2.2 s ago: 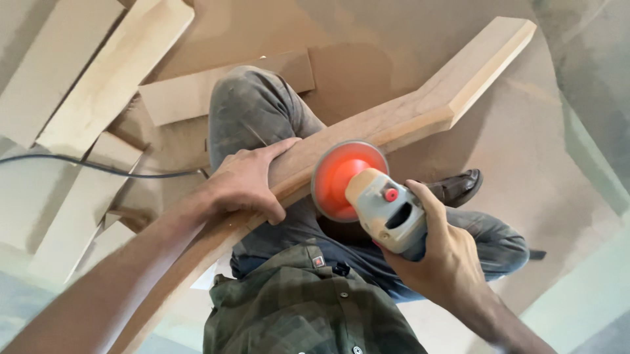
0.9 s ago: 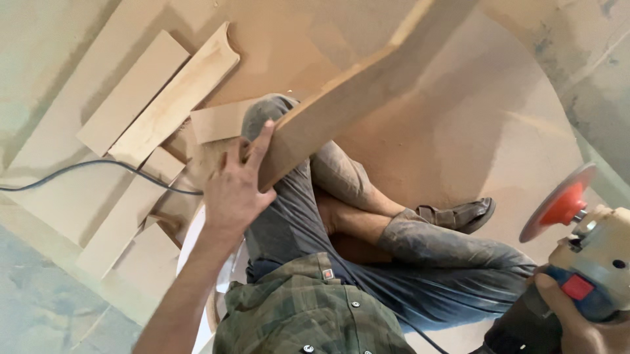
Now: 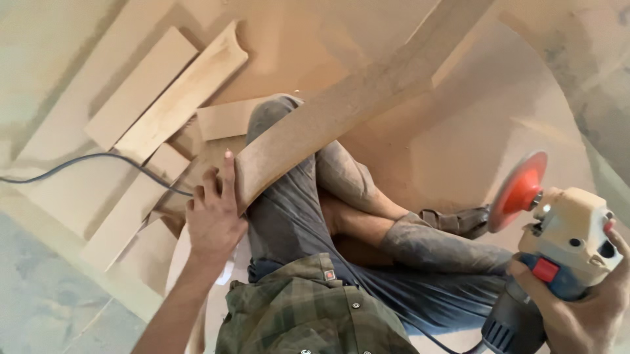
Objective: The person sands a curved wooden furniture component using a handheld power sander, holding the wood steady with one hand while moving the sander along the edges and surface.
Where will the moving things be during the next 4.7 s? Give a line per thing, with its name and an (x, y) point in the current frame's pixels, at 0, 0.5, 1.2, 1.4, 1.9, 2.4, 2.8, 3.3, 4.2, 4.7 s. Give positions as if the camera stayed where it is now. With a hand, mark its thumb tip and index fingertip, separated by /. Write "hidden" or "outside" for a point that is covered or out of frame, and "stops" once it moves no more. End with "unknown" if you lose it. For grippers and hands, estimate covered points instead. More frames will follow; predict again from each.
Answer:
long curved wooden piece: (258, 169) (262, 182) (262, 188) (262, 192) (283, 182) (281, 184) (282, 189) (275, 189) stops
power sander with orange disc: (559, 251) (507, 232) (355, 202) (340, 214) (454, 132) (378, 212) (408, 174) (449, 174) (523, 99) (342, 216)
left hand: (232, 212)/(224, 154) (250, 241)/(242, 157) (244, 247)/(242, 164) (244, 250)/(244, 167) (248, 255)/(250, 174) (247, 249)/(251, 170) (246, 255)/(250, 176) (239, 255)/(245, 178) stops
right hand: (515, 269)/(599, 225) (469, 256)/(533, 199) (354, 240)/(374, 170) (349, 255)/(357, 177) (440, 162)/(488, 105) (383, 249)/(403, 178) (406, 200)/(439, 146) (430, 203)/(468, 142) (486, 130)/(549, 74) (364, 257)/(368, 182)

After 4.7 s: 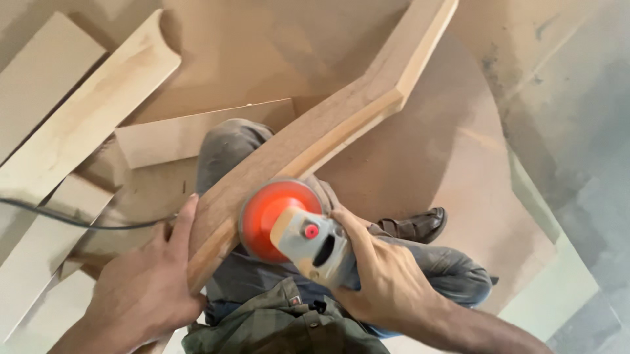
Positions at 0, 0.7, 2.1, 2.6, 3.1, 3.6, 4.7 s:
long curved wooden piece: (222, 211) (230, 209) (217, 215) (218, 213) (213, 207) (211, 203) (217, 207)
power sander with orange disc: (313, 244) (399, 207) (313, 240) (486, 161) (358, 218) (292, 253) (490, 150)
left hand: (191, 303)/(184, 197) (195, 296)/(189, 193) (184, 298)/(181, 192) (177, 298)/(177, 192) (171, 297)/(176, 189) (171, 296)/(178, 193) (160, 300)/(165, 189)
right hand: (338, 284)/(342, 207) (388, 243)/(427, 187) (330, 279)/(342, 211) (454, 181)/(511, 147) (344, 260)/(384, 190) (313, 299)/(320, 217) (459, 172)/(521, 131)

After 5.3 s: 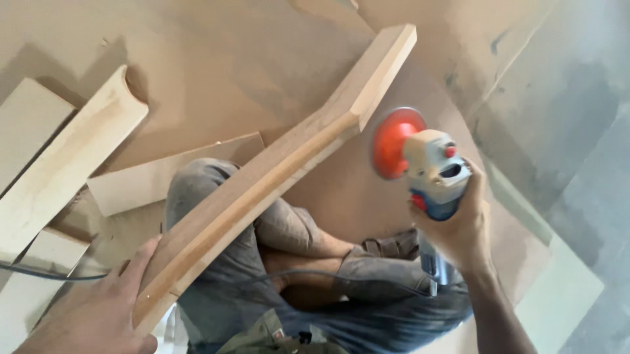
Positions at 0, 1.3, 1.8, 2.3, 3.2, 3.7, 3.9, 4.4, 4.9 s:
long curved wooden piece: (194, 243) (190, 222) (205, 233) (204, 243) (212, 243) (202, 237) (202, 234) (178, 251) (67, 253)
power sander with orange disc: (433, 179) (458, 264) (453, 262) (393, 236) (440, 182) (344, 237) (427, 180) (474, 240) (473, 267)
left hand: (153, 341)/(153, 230) (169, 299)/(139, 222) (166, 318)/(159, 215) (172, 332)/(160, 229) (173, 340)/(161, 235) (160, 347)/(151, 237) (156, 347)/(148, 238) (121, 332)/(101, 268) (37, 303)/outside
right hand: (411, 201)/(459, 154) (488, 280)/(451, 247) (500, 260)/(451, 233) (374, 268)/(411, 214) (420, 202)/(465, 166) (353, 274)/(369, 215) (409, 204)/(450, 170) (460, 241)/(478, 219) (464, 266)/(475, 247)

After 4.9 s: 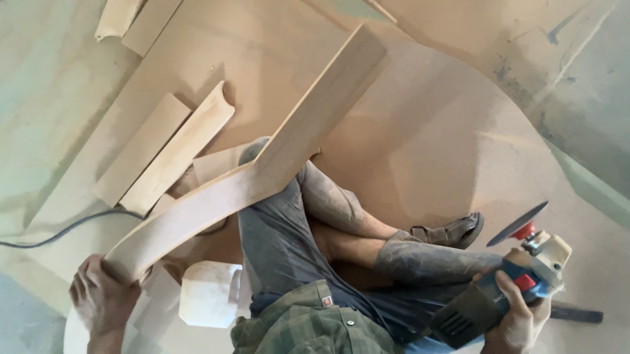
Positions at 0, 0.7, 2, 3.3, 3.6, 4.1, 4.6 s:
long curved wooden piece: (162, 234) (159, 225) (164, 241) (191, 237) (199, 238) (208, 230) (204, 238)
power sander with orange disc: (512, 280) (513, 298) (477, 277) (461, 240) (356, 254) (417, 200) (403, 214)
left hand: (138, 269)/(99, 258) (287, 198)/(248, 147) (261, 203)/(256, 165) (269, 215)/(262, 187) (272, 224)/(265, 188) stops
right hand: (500, 277)/(515, 260) (535, 309)/(508, 276) (507, 276)/(473, 256) (431, 267)/(481, 217) (357, 286)/(374, 226) (399, 230)/(440, 177) (384, 239)/(425, 188)

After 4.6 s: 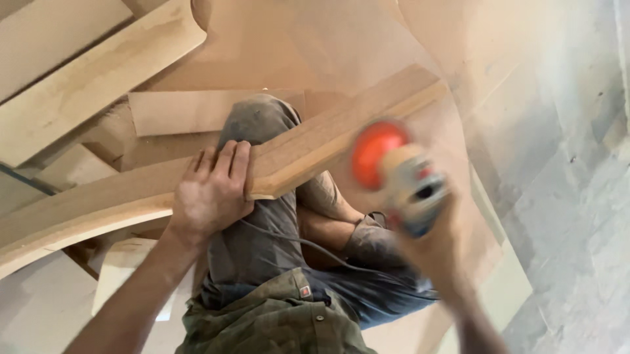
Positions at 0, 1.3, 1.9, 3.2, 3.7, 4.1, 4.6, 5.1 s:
long curved wooden piece: (143, 195) (149, 188) (136, 196) (130, 195) (136, 194) (124, 199) (133, 190) (122, 194)
power sander with orange disc: (411, 192) (424, 173) (305, 246) (468, 155) (381, 195) (440, 174) (416, 169) (361, 212)
left hand: (243, 188)/(241, 141) (241, 169)/(236, 141) (234, 185)/(234, 142) (234, 183)/(233, 143) (236, 181)/(236, 143) (232, 173)/(228, 146) (237, 172)/(232, 142) (229, 186)/(230, 141)
right hand: (386, 214)/(438, 171) (407, 205)/(448, 170) (324, 268)/(338, 216) (439, 175)/(489, 150) (375, 226)/(415, 187) (413, 202)/(459, 170) (409, 206)/(448, 173) (354, 247)/(389, 196)

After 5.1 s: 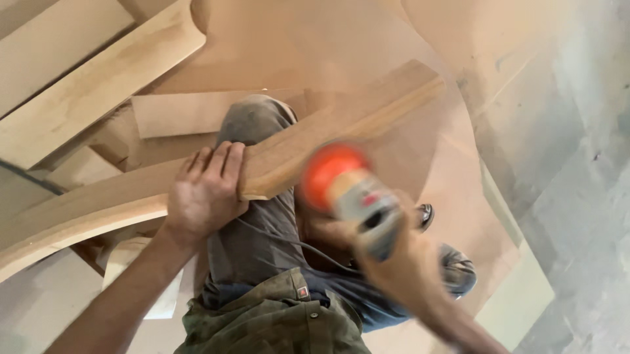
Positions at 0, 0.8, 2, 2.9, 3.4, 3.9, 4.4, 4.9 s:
long curved wooden piece: (138, 195) (142, 196) (142, 190) (132, 193) (130, 191) (71, 195) (71, 189) (36, 171)
power sander with orange disc: (364, 211) (420, 189) (336, 232) (378, 207) (521, 149) (422, 225) (412, 251) (406, 241)
left hand: (237, 187)/(237, 144) (238, 186)/(235, 145) (234, 185)/(233, 142) (229, 196)/(230, 148) (229, 172)/(230, 139) (217, 164)/(237, 117) (150, 209)/(92, 125) outside
right hand: (357, 246)/(392, 196) (398, 221)/(442, 190) (349, 276)/(369, 205) (377, 245)/(407, 188) (496, 163)/(534, 137) (447, 227)/(414, 208) (433, 259)/(405, 238) (434, 248)/(396, 232)

